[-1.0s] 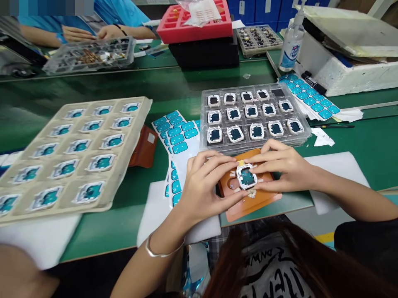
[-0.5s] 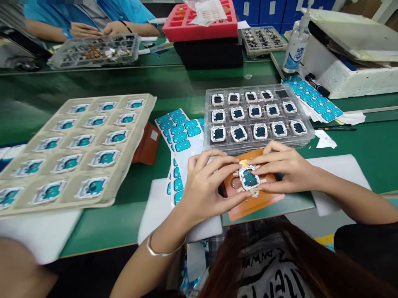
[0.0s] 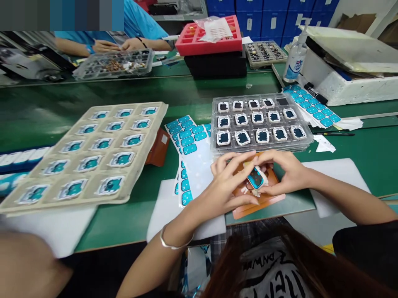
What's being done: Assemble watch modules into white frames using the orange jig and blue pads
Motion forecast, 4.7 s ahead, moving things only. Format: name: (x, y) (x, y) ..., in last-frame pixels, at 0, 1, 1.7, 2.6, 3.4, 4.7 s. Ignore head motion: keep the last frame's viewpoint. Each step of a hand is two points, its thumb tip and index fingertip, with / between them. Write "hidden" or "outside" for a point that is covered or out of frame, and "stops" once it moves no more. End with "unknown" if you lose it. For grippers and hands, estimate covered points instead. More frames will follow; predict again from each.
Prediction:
white watch frame: (256, 177) (290, 144) (282, 102) stops
white watch frame: (268, 103) (268, 103) (268, 103) (262, 163) (259, 172) (254, 171)
white backing sheet with blue pads: (197, 161) (204, 168) (197, 163) stops
blue pad: (256, 177) (286, 142) hidden hidden hidden hidden
blue pad: hidden hidden hidden (253, 180) (251, 181) (253, 171)
left hand: (257, 201)/(257, 160) (209, 158)/(192, 154) (219, 158)/(227, 159) (249, 199)/(254, 190) (253, 194)/(250, 177) (247, 179)/(245, 153)
right hand: (261, 190)/(254, 167) (297, 134)/(268, 141) (279, 103)/(273, 99) (270, 166)/(263, 161) (265, 183)/(262, 173) (259, 171)/(254, 164)

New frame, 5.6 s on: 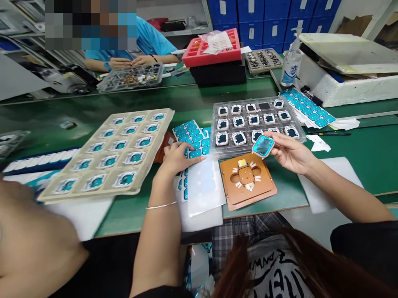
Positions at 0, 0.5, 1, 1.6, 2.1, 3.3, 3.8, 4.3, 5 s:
white watch frame: (263, 147) (272, 99) (269, 102) (265, 106) stops
white watch frame: (251, 108) (251, 108) (249, 107) (244, 136) (252, 164) (242, 173) (264, 143) (267, 144) (285, 160)
white backing sheet with blue pads: (204, 176) (207, 183) (200, 174) (200, 174) (200, 174) (200, 174) (207, 186) (206, 189) (204, 194)
blue pad: (263, 147) (272, 99) hidden hidden hidden hidden hidden hidden hidden
blue pad: hidden hidden (242, 176) (246, 177) (246, 176) (244, 175) (266, 143) (267, 144) (285, 160)
left hand: (205, 158)/(194, 153) (203, 159)/(194, 156) (231, 174)/(242, 177) (241, 191)/(248, 184) (241, 194)/(247, 183) (247, 185)/(243, 169) (204, 148)/(203, 143) (214, 158)/(203, 157) (210, 163)/(200, 161)
right hand: (268, 139)/(262, 135) (276, 100)/(271, 94) (255, 110)/(250, 107) (250, 136)/(248, 130) (261, 173)/(261, 171) (250, 187)/(249, 178) (271, 143)/(261, 143) (274, 135)/(260, 147) (301, 152)/(272, 155)

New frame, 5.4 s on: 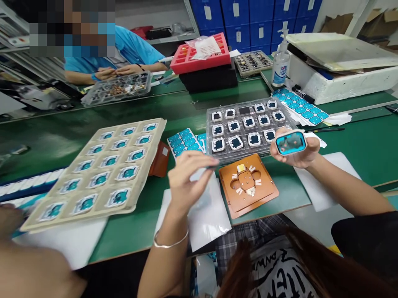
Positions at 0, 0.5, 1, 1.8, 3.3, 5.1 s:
white watch frame: (290, 143) (249, 106) (247, 108) (242, 110) stops
white watch frame: (230, 113) (230, 113) (230, 113) (240, 157) (245, 177) (272, 163)
blue pad: (290, 143) (250, 106) hidden hidden hidden hidden
blue pad: (219, 172) (249, 183) (248, 183) (246, 179) (246, 178) (273, 163)
left hand: (215, 165)/(217, 164) (234, 184)/(250, 185) (234, 187)/(251, 187) (243, 197)/(251, 188) (248, 192)/(238, 167) (200, 162)/(190, 154)
right hand: (305, 141)/(276, 138) (250, 112)/(250, 106) unknown

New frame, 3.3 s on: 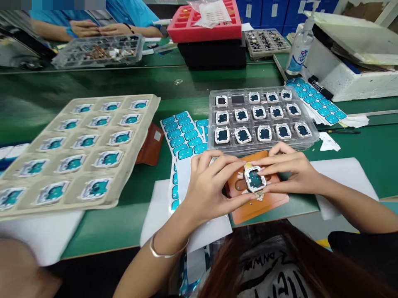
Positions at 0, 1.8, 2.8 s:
white watch frame: (255, 179) (290, 165) (239, 96)
white backing sheet with blue pads: (200, 199) (202, 195) (216, 189)
blue pad: (255, 180) (292, 167) hidden
left hand: (256, 195)/(247, 166) (199, 152)/(187, 142) (206, 158)/(190, 151)
right hand: (263, 191)/(256, 176) (296, 152)/(270, 171) (236, 98)/(230, 95)

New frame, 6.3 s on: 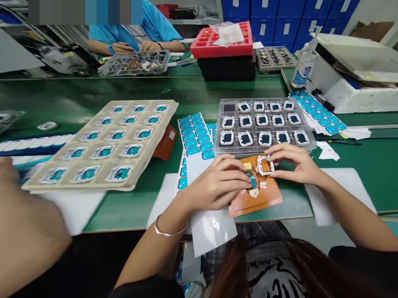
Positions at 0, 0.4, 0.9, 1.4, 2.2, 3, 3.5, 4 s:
white watch frame: (266, 166) (265, 166) (252, 179) (250, 180) (285, 148) (232, 103) (228, 107) (223, 106)
white backing sheet with blue pads: (208, 203) (208, 203) (208, 203) (208, 203) (210, 201) (213, 199) (218, 200) (222, 198)
blue pad: (252, 180) (252, 179) (252, 180) (251, 181) (285, 148) hidden hidden hidden
left hand: (239, 187)/(254, 191) (245, 199)/(256, 191) (252, 193)/(245, 167) (252, 191)/(245, 174) (211, 152)/(202, 142) (211, 161)/(201, 153) (216, 159)/(217, 137) (218, 159)/(218, 129)
right hand: (270, 175)/(268, 164) (269, 176)/(267, 167) (257, 190)/(255, 180) (256, 191)/(256, 181) (295, 145)/(280, 148) (232, 111)/(227, 102) (300, 122)/(308, 128) unknown

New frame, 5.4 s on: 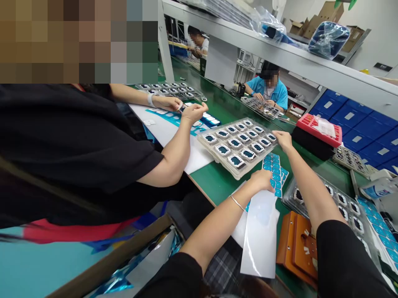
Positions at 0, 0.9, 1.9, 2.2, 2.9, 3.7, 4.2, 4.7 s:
white watch frame: hidden (328, 219) (328, 219) (328, 219) (326, 219) (330, 247) (321, 247) (316, 246)
white backing sheet with blue pads: (260, 232) (284, 266) hidden hidden hidden hidden hidden hidden
blue pad: hidden (300, 207) (310, 240) (311, 241) (316, 250) (317, 249) (321, 247) (316, 247)
left hand: (274, 186)/(271, 181) (312, 195)/(289, 204) unknown
right hand: (272, 131)/(273, 130) (294, 227)/(305, 200) (312, 241)/(310, 235) (311, 240)/(311, 231) (325, 226)/(318, 220) (334, 260)/(326, 243) (326, 264)/(323, 248) (322, 262)/(319, 251)

